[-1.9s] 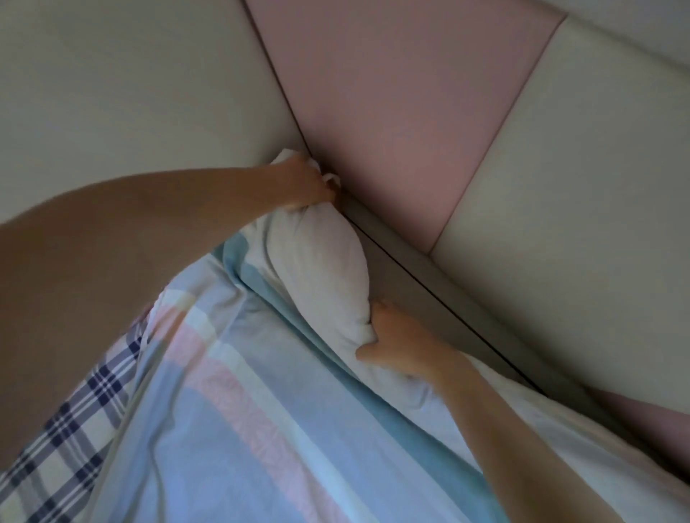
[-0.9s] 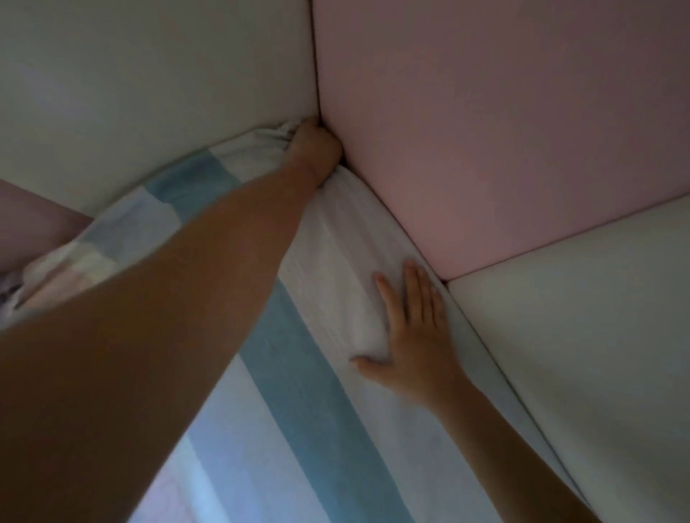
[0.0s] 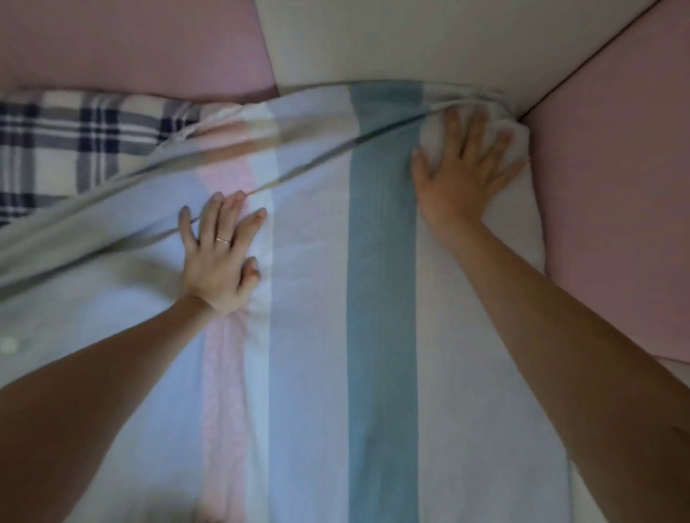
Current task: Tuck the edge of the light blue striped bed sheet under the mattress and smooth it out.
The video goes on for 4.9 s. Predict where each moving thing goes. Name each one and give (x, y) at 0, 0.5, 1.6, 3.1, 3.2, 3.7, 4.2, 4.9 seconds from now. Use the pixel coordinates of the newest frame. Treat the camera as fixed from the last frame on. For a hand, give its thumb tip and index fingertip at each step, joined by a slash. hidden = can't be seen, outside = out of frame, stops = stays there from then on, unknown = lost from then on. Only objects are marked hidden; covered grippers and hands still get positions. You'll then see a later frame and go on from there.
light blue striped bed sheet: (302, 324) (257, 331) outside outside outside outside outside (50, 266)
left hand: (252, 262)/(256, 212) (250, 269)/(255, 218) outside outside outside outside outside outside
right hand: (413, 155)/(457, 113) (305, 154)/(295, 119) (37, 307)/(22, 276) (10, 138)/outside (12, 134)/outside (11, 139)/outside outside (219, 305)/(181, 294)

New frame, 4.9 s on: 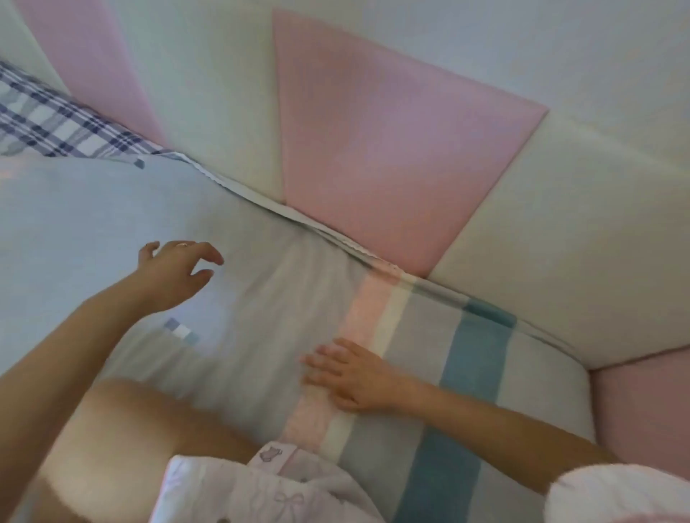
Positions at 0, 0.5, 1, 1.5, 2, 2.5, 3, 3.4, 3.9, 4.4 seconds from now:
light blue striped bed sheet: (264, 313) (364, 370) (367, 375) (371, 377) (367, 373) (368, 372) (368, 388) (367, 393) (374, 384) (378, 391)
left hand: (207, 263)/(219, 255) (398, 340)/(408, 331) (402, 330)/(413, 332) (411, 335)/(423, 339) (407, 337)/(420, 343) (398, 343)/(412, 351) (407, 362)/(418, 367) (415, 361)/(427, 366) (387, 354)/(403, 361) (399, 360)/(414, 365)
right hand: (335, 394)/(312, 371) (525, 346)/(527, 325) (519, 341)/(521, 343) (551, 365)/(553, 358) (544, 363)/(549, 362) (590, 364)/(591, 369) (501, 359)/(512, 332) (465, 350)/(492, 328) (470, 337)/(489, 337) (521, 332)/(534, 347)

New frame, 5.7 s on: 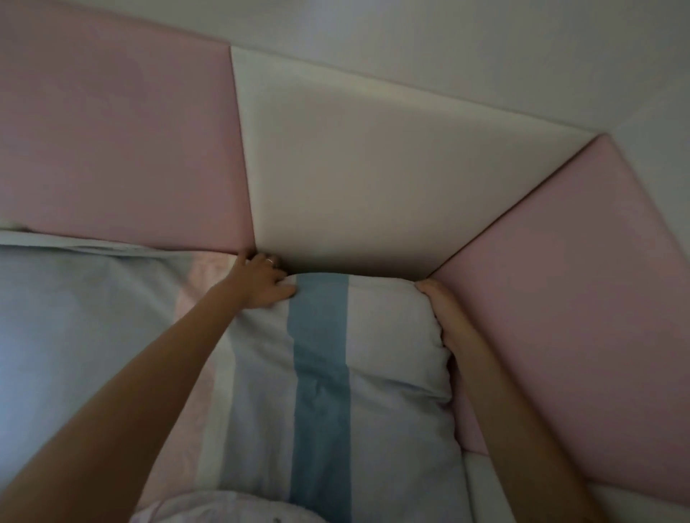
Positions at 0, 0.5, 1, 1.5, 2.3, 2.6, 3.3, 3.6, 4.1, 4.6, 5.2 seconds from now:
light blue striped bed sheet: (270, 372) (260, 381) (261, 388) (260, 395) (271, 385) (262, 381) (245, 379) (234, 390) (91, 402) outside outside
left hand: (299, 283)/(287, 283) (263, 270)/(259, 284) (265, 292)/(265, 298) (263, 308)/(255, 308) (319, 342)/(311, 284) (299, 299)/(296, 278) (236, 317)/(246, 312) (214, 325)/(226, 320) outside/(19, 343) outside outside
right hand: (416, 285)/(412, 289) (411, 281)/(420, 290) (414, 286)/(417, 290) (323, 311)/(324, 288) (399, 344)/(378, 290) (385, 327)/(383, 309) (393, 277)/(398, 282) (369, 294)/(376, 284) (175, 374)/(160, 350) outside outside

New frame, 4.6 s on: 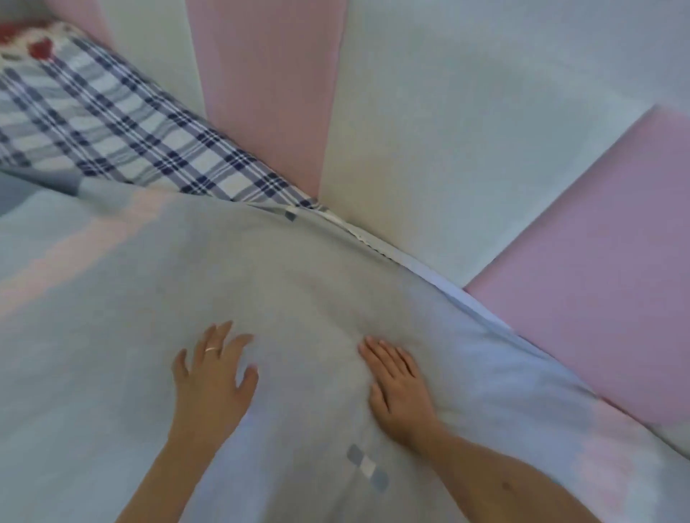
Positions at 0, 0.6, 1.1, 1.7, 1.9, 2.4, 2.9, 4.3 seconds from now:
light blue striped bed sheet: (302, 361) (238, 325) (114, 263) (89, 251) (90, 267) (41, 280) (32, 294) (18, 288)
left hand: (253, 367)/(251, 352) (121, 268)/(111, 253) (77, 216)/(50, 202) (79, 215)/(54, 205) (78, 219)/(56, 209) (22, 207)/(46, 203) outside/(10, 222) outside/(25, 225)
right hand: (372, 385)/(360, 348) (353, 363)/(356, 338) (174, 208)/(182, 207) (165, 213)/(187, 215) (157, 215)/(185, 215) (140, 246)/(142, 240) (113, 224)/(119, 228) (127, 231)/(141, 213)

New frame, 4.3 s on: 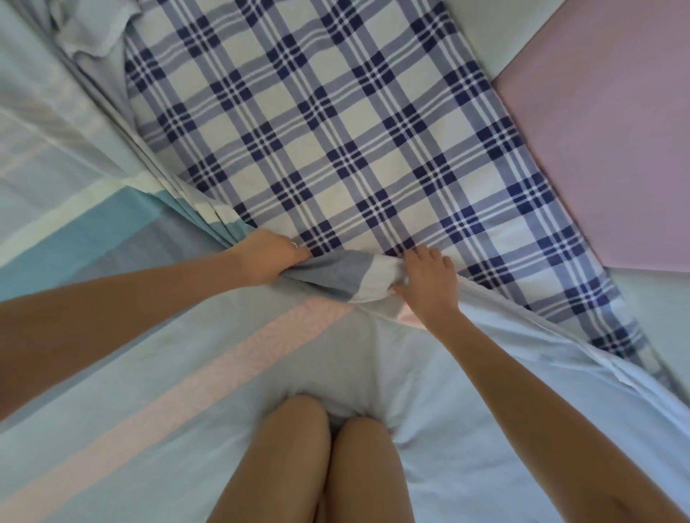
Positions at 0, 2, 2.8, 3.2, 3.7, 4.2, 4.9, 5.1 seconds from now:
light blue striped bed sheet: (323, 356) (395, 230) (384, 264) (378, 281) (423, 302) (433, 304) (269, 166) (272, 128)
left hand: (284, 258)/(300, 254) outside (379, 243)/(380, 206) (361, 269)/(375, 228) (390, 375)/(435, 342) (458, 254)/(495, 217) (261, 144)/(257, 102) (244, 89)/(243, 63)
right hand: (392, 284)/(402, 256) (479, 183)/(513, 147) (395, 216)/(414, 167) (504, 250)/(525, 213) (532, 344)/(561, 307) (471, 328)/(486, 293) (351, 45)/(360, 3) (355, 47)/(361, 6)

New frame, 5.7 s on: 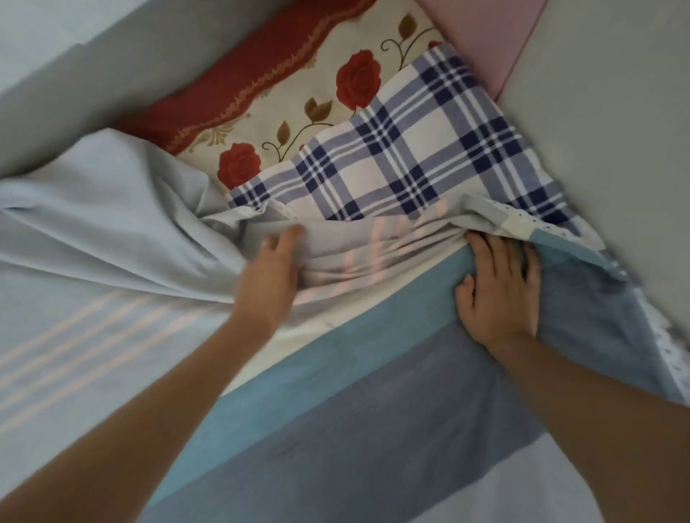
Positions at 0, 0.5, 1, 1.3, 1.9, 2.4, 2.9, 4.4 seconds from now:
light blue striped bed sheet: (334, 367) (342, 337) (375, 215) (378, 200) (382, 242) (423, 442) outside outside
left hand: (290, 261)/(301, 226) (280, 72)/(282, 98) outside outside (457, 123)/(442, 60) (432, 521)/(415, 460) outside outside
right hand: (469, 272)/(477, 232) (474, 275)/(470, 235) (474, 275)/(466, 233) (470, 272)/(466, 227) (469, 274)/(466, 227) (468, 295)/(470, 250) outside outside

